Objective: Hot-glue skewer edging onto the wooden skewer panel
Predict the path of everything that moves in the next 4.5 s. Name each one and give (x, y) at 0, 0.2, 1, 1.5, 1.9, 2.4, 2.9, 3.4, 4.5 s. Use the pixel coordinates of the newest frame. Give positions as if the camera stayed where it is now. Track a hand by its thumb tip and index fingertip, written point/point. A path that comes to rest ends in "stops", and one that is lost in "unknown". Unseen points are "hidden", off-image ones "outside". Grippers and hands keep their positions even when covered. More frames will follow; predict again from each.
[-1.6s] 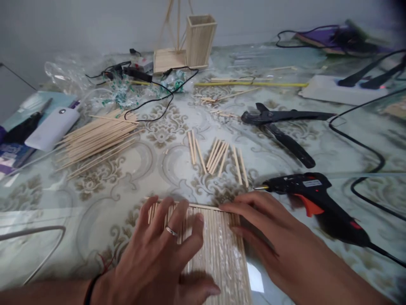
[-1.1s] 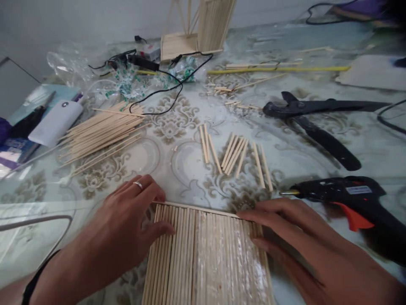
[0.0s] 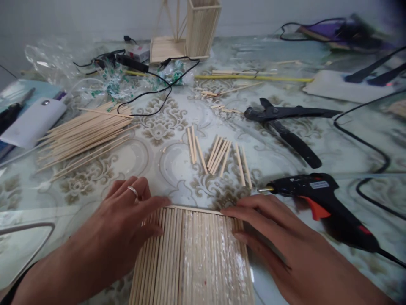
black hot glue gun with red trigger: (318, 192) (318, 192) (318, 192) (317, 191) (327, 190) outside (316, 212) (318, 221) (306, 229)
left hand: (152, 215)/(171, 206) (151, 224)/(192, 222) (219, 256)/(241, 237) (218, 255)/(236, 237) (219, 252)/(238, 234) (217, 259)/(236, 231) (217, 259)/(235, 231) (212, 253)/(234, 232) (213, 258)/(216, 249)
right hand: (237, 226)/(218, 213) (242, 224)/(219, 218) (268, 221)/(267, 229) (322, 209)/(317, 204) (335, 208)/(318, 205) (338, 236)/(335, 225) (264, 219)/(263, 189) (257, 218)/(253, 213) (251, 235)/(265, 233)

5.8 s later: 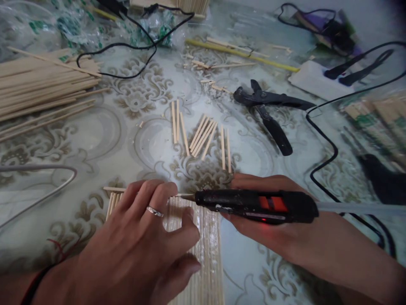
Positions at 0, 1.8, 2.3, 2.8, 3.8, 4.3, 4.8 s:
black hot glue gun with red trigger: (265, 207) (282, 210) hidden hidden (298, 204) (301, 204) hidden
left hand: (185, 244)/(189, 232) (185, 244)/(192, 225) (184, 243)/(192, 226) (181, 239)/(191, 224) (182, 238)/(191, 222) stops
right hand: (219, 214)/(229, 210) (238, 219)/(241, 186) unknown

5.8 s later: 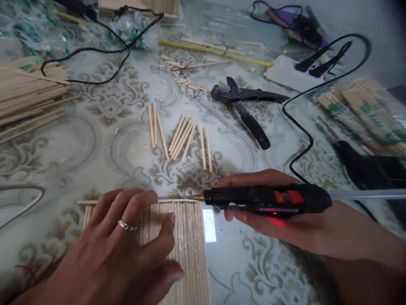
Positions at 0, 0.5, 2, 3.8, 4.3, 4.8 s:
black hot glue gun with red trigger: hidden (278, 200) (231, 204) (307, 186) (280, 214) (272, 214)
left hand: (169, 250)/(174, 229) (169, 253)/(173, 228) (179, 214)/(172, 219) (164, 215)/(195, 230) (171, 214)/(195, 228) (170, 213)/(194, 226)

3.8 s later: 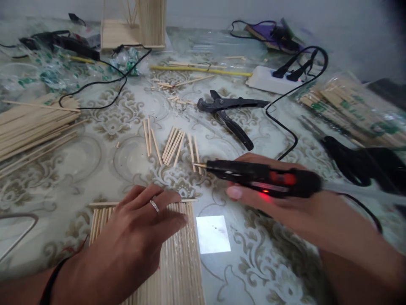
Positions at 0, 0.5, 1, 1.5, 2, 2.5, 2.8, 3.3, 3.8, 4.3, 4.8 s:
black hot glue gun with red trigger: (271, 180) (258, 207) (251, 207) (254, 205) (261, 204) (262, 203) (261, 201) (282, 189) (261, 185) stops
left hand: (159, 213)/(186, 225) (165, 212)/(186, 223) (165, 212)/(186, 222) (161, 214)/(185, 225) (159, 215)/(187, 224) (160, 216)/(187, 225) (158, 215)/(187, 224) (157, 214)/(185, 225) (175, 237)/(185, 230) stops
right hand: (219, 190)/(230, 189) (217, 216)/(246, 221) (213, 211)/(242, 222) (219, 213)/(234, 215) (231, 210)/(232, 189) (235, 210)/(236, 189) (230, 211)/(232, 206) (243, 201)/(243, 187) (288, 192)/(276, 171) (191, 210)/(189, 203) (193, 211)/(192, 207)

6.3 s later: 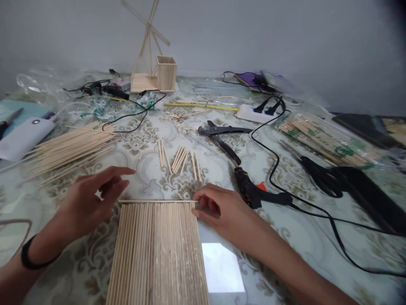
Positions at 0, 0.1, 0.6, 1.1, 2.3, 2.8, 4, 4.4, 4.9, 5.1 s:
left hand: (124, 181)/(132, 174) (140, 198)/(144, 183) (151, 215)/(138, 203) (152, 215)/(132, 207) (148, 213)/(131, 207) (148, 213)/(137, 202) (150, 217)/(142, 203) (150, 216)/(141, 204) (148, 216)/(134, 204) (148, 215)/(130, 205)

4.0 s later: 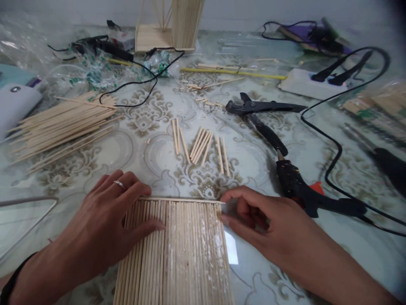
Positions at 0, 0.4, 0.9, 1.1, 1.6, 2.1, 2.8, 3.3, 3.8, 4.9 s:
left hand: (161, 217)/(149, 199) (160, 217)/(149, 201) (158, 217)/(139, 200) (157, 214)/(134, 200) (152, 209)/(130, 203) (158, 215)/(154, 194) (193, 209)/(191, 195) (195, 209)/(193, 202) (195, 210)/(193, 205) (191, 206)/(190, 207)
right hand: (222, 212)/(220, 210) (221, 212)/(219, 209) (222, 214)/(220, 208) (222, 214)/(220, 209) (222, 214)/(221, 210) (221, 213)/(220, 208) (221, 214)/(219, 206) (228, 212)/(221, 205) (223, 195)/(198, 202) (225, 190)/(206, 202)

